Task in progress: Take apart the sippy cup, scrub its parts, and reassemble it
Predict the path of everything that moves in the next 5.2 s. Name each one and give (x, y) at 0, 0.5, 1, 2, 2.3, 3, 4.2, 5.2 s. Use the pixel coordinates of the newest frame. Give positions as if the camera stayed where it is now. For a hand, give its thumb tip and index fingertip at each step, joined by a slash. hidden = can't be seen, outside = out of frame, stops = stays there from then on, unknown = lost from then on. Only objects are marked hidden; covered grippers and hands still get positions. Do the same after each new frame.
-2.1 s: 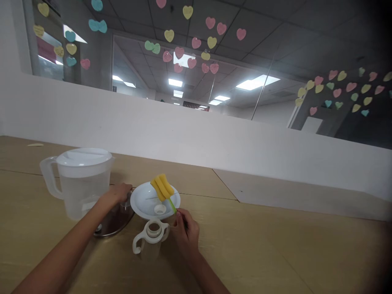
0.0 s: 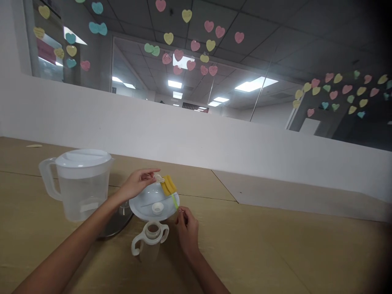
yellow sponge brush with green handle: (170, 190) (171, 189) (164, 192) (166, 191) (167, 191) (172, 189) (168, 199) (172, 188)
white screw collar ring: (157, 207) (157, 207) (157, 207) (157, 207) (158, 208) (158, 188) (161, 186) (134, 182)
clear silicone nipple: (159, 178) (158, 183) (148, 176) (121, 216) stops
left hand: (158, 178)/(160, 172) (160, 184)/(159, 182) (147, 180)/(148, 175) (126, 208)/(130, 201) (155, 206)/(156, 205) (156, 186)/(156, 189) (163, 185)/(166, 178) (135, 186)/(139, 179)
right hand: (180, 209)/(175, 212) (180, 211)/(175, 211) (177, 212)/(172, 214) (178, 212)/(174, 213) (179, 212)/(174, 213) (181, 209)/(176, 212) (179, 220)/(174, 216) (182, 210)/(178, 209)

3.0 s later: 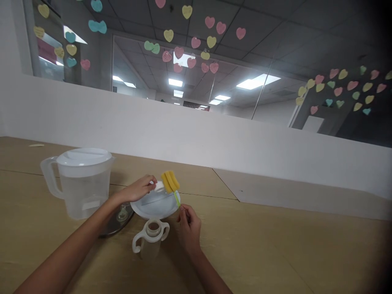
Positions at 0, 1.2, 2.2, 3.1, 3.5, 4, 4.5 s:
yellow sponge brush with green handle: (173, 187) (169, 198) (173, 186) (171, 188) (172, 188) (179, 186) (159, 191)
clear sippy cup body with white handles: (151, 238) (151, 238) (151, 238) (151, 238) (151, 241) (151, 188) (148, 172)
white screw collar ring: (158, 186) (161, 184) (134, 180) (120, 215) stops
left hand: (156, 184)/(157, 187) (163, 183)/(167, 176) (136, 184)/(139, 177) unknown
right hand: (182, 207)/(177, 211) (180, 218)/(174, 214) (183, 208)/(178, 208) (182, 209)/(177, 209) (182, 208)/(177, 209) (182, 214)/(180, 206) (175, 218)/(169, 206)

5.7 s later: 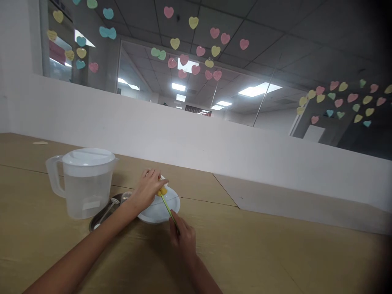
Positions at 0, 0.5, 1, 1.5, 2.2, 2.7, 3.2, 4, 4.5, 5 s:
yellow sponge brush with green handle: (164, 198) (185, 188) (183, 204) (182, 206) (181, 207) (181, 207) (179, 210) stops
clear sippy cup body with white handles: (153, 180) (145, 177) (164, 227) (162, 242) (158, 242) stops
thin wire straw brush: (156, 204) (156, 204) (156, 204) (156, 204) (168, 201) (166, 198) (174, 207) (184, 209) (184, 211) (184, 184)
left hand: (151, 184)/(167, 181) (144, 179)/(156, 173) (168, 232)/(177, 196) (160, 253)/(172, 232) (168, 203)/(164, 206) (161, 200)/(164, 203) (163, 204)/(169, 202) unknown
right hand: (172, 221)/(167, 210) (188, 210)/(186, 207) (177, 219)/(179, 213) (175, 222)/(178, 214) (176, 226)/(175, 215) (176, 226)/(174, 217) (178, 213)/(175, 207) (191, 212)/(183, 210) (187, 212)/(181, 211) (188, 191)/(179, 191)

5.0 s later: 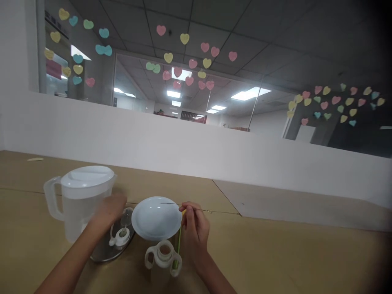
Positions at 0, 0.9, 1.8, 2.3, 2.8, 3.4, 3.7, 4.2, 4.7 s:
thin wire straw brush: (186, 207) (177, 200) (177, 191) (155, 194) (169, 196) (171, 199) (177, 199) (179, 188) (175, 204)
weighted straw with white disc: (113, 228) (148, 204) (157, 198) (149, 194) (162, 205) (167, 200) (167, 200) (154, 209) (158, 213)
left hand: (116, 215)/(121, 214) (145, 202)/(155, 186) (150, 196)/(156, 168) (153, 199)/(160, 171) (155, 203)/(164, 171) (162, 199)/(169, 176) (162, 196)/(168, 179) (151, 200)/(164, 185) (152, 210)/(166, 201)
right hand: (190, 207)/(181, 207) (180, 199)/(171, 204) (173, 190)/(166, 196) (152, 197)/(148, 209) (176, 187)/(166, 191) (177, 190)/(166, 193) (185, 190)/(173, 191) (188, 179)/(183, 183) (179, 197)/(177, 204)

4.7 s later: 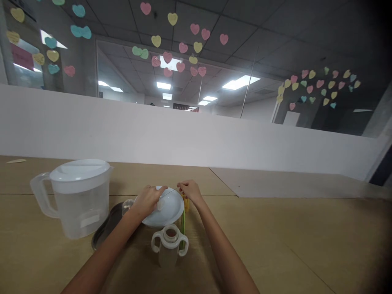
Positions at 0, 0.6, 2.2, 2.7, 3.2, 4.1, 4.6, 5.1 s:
white screw collar ring: (127, 227) (127, 227) (127, 227) (126, 228) (146, 196) (173, 183) (181, 174) (178, 185)
clear silicone nipple: hidden hidden hidden hidden (144, 193) (164, 181) (176, 174) (171, 176)
thin wire straw brush: (176, 191) (173, 200) (153, 207) stops
weighted straw with white disc: (160, 202) (157, 205) (174, 231) stops
left hand: (154, 199)/(166, 190) (161, 198)/(166, 184) (154, 201)/(160, 184) (126, 221)/(135, 217) (140, 193)/(141, 196) (156, 169)/(160, 174) (172, 181)/(176, 172) (168, 251)/(160, 216)
right hand: (179, 185)/(178, 191) (180, 192)/(183, 193) (173, 204)/(166, 196) (173, 232)/(155, 217) (152, 226)/(154, 201) (163, 192)/(165, 176) (173, 179)/(177, 167) (172, 192)/(170, 177)

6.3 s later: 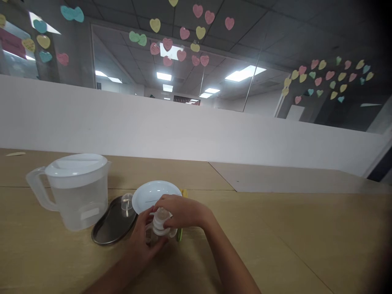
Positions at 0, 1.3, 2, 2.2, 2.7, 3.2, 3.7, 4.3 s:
left hand: (164, 233)/(154, 209) (165, 236)/(157, 208) (164, 235)/(158, 210) (163, 235)/(156, 207) (166, 236)/(155, 202) (167, 236)/(157, 201) (132, 208)/(132, 194) (127, 207)/(129, 196)
right hand: (166, 223)/(156, 216) (168, 208)/(159, 204) (164, 205)/(158, 204) (160, 218)/(159, 204) (152, 220)/(159, 207) (160, 221)/(161, 211) (147, 226)/(160, 206) (150, 220)/(160, 203)

